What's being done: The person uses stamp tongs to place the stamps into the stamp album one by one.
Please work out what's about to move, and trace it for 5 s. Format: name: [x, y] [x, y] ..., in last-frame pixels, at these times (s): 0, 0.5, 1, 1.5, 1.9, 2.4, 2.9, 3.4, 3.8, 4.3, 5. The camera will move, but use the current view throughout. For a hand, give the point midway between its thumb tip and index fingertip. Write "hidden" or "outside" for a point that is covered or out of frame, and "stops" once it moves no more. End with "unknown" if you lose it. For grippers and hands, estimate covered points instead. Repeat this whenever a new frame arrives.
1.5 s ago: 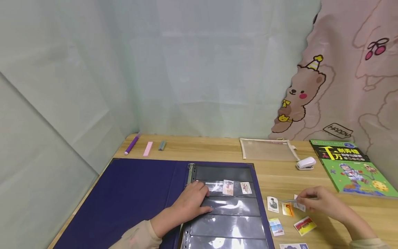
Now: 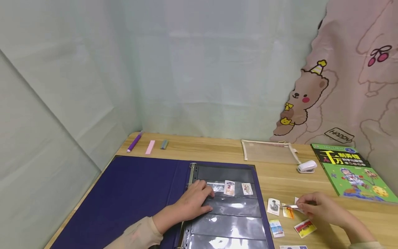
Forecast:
metal stamp tongs: [292, 206] [293, 201] [274, 189] [251, 183] [240, 183] [233, 184] [231, 193] [233, 188] [228, 188] [226, 190] [235, 183]
black-and-white portrait stamp: [274, 206] [274, 201] [254, 189] [234, 185] [223, 188] [217, 188] [216, 197] [217, 198] [217, 199] [213, 202] [212, 201]
left hand: [206, 204] [204, 197] stops
right hand: [293, 208] [295, 202] [273, 190] [250, 185] [237, 186] [231, 187] [229, 194] [232, 188] [226, 188] [223, 189] [234, 185]

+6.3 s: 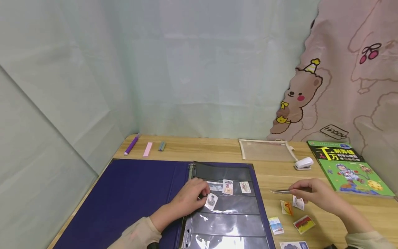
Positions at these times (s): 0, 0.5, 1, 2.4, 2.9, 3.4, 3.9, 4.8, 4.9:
metal stamp tongs: [285, 192] [300, 200] [306, 204] [304, 202] [297, 193] [279, 184] [259, 180] [245, 182] [243, 185]
orange and yellow stamp: [286, 207] [286, 207] [286, 207] [284, 204] [278, 196] [261, 188] [242, 184] [228, 187] [227, 190]
right hand: [286, 192] [298, 201] [304, 205] [303, 203] [297, 194] [278, 185] [258, 181] [242, 185] [242, 187]

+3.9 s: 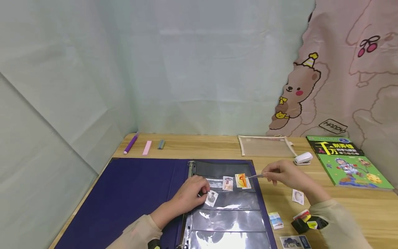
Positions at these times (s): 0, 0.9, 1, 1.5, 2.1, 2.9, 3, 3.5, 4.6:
metal stamp tongs: [258, 176] [244, 178] [242, 181] [242, 188] [243, 185] [241, 188] [241, 188] [252, 181] [295, 189]
orange and yellow stamp: [241, 181] [227, 184] [227, 186] [226, 195] [226, 197] stops
right hand: [257, 177] [242, 181] [241, 183] [241, 188] [241, 185] [239, 186] [240, 186] [251, 181] [296, 190]

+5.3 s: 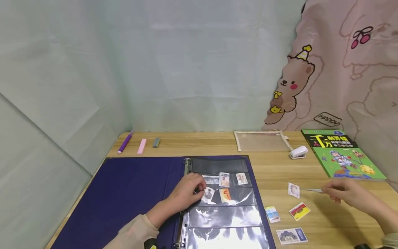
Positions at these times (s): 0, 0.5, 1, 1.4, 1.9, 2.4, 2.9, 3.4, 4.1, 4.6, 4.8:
metal stamp tongs: [317, 190] [318, 192] [314, 191] [313, 191] [315, 188] [313, 182] [298, 177] [278, 173] [258, 172] [253, 176] [252, 178]
pale white stamp with oval picture: [294, 190] [294, 190] [294, 190] [293, 191] [293, 189] [290, 184] [277, 180] [259, 176] [241, 178] [237, 182] [237, 186]
right hand: [318, 192] [318, 193] [316, 191] [313, 192] [316, 189] [314, 183] [299, 177] [279, 173] [258, 173] [252, 176] [252, 178]

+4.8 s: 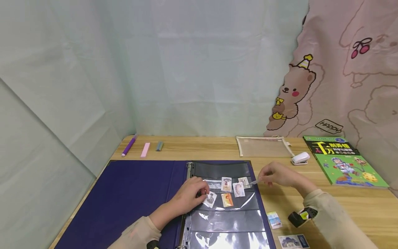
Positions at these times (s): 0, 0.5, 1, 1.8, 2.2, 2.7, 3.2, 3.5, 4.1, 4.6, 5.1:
metal stamp tongs: [254, 182] [254, 186] [252, 181] [249, 185] [250, 187] [253, 184] [267, 192] [274, 196] [287, 204] [292, 208] [291, 210]
pale white stamp with oval picture: [239, 190] [239, 195] [239, 195] [239, 198] stops
left hand: [200, 196] [200, 196] [200, 197] [200, 196] [201, 196] [200, 196] [200, 196] [200, 196] [204, 215] [201, 219] [200, 220]
right hand: [254, 182] [254, 185] [251, 181] [246, 183] [248, 185] [253, 183] [267, 191] [275, 196] [287, 205] [293, 209] [292, 210]

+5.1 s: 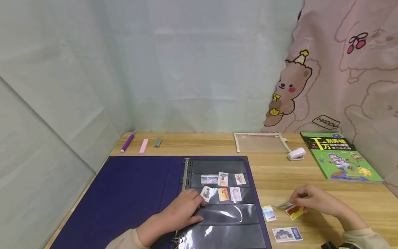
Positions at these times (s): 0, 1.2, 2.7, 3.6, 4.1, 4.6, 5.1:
metal stamp tongs: [285, 204] [288, 203] [245, 186] [229, 189] [231, 199] stops
blue landscape stamp: [269, 213] [270, 210] [227, 194] [213, 197] [214, 207] [214, 211] [215, 212]
right hand: [286, 204] [290, 204] [245, 187] [229, 192] [229, 200] stops

